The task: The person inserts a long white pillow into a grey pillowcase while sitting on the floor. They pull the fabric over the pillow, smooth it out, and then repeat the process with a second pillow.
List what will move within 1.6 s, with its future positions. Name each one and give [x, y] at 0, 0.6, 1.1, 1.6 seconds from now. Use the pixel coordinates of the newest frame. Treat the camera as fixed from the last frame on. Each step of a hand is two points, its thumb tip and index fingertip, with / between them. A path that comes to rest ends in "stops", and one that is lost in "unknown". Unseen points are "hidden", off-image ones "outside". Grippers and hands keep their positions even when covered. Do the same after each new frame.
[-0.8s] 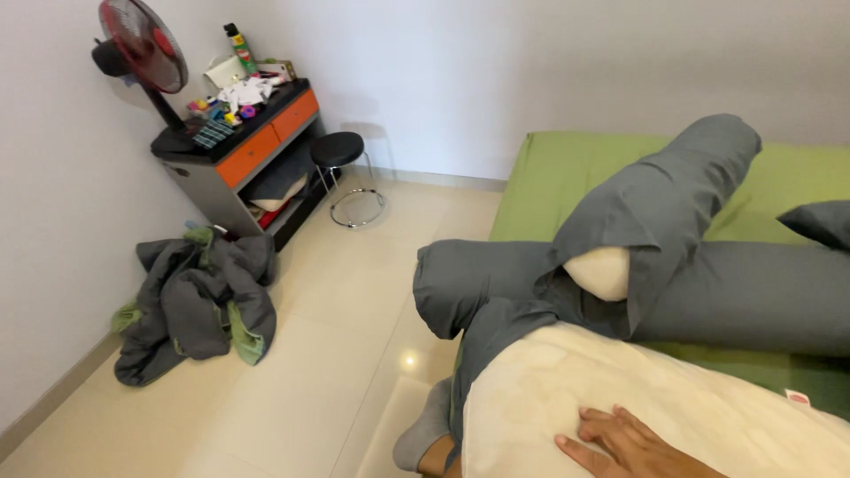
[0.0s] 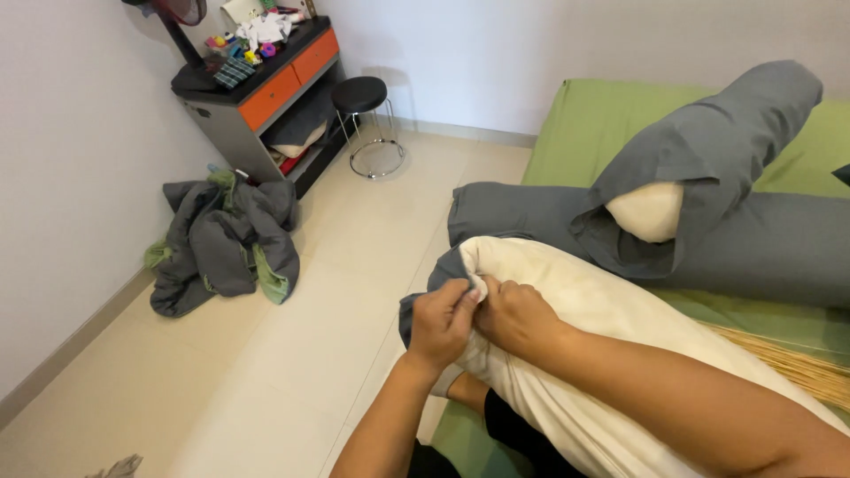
long white pillow: [604, 348] [601, 364] [622, 377] [669, 344]
grey pillowcase: [438, 279] [462, 320] [462, 325] [491, 237]
left hand: [476, 296]/[474, 299] [477, 407]/[463, 407] [501, 432]/[463, 378] [527, 311]/[510, 248]
right hand: [502, 300]/[480, 293] [561, 262]/[561, 260] [603, 294]/[608, 300] [653, 345]/[656, 345]

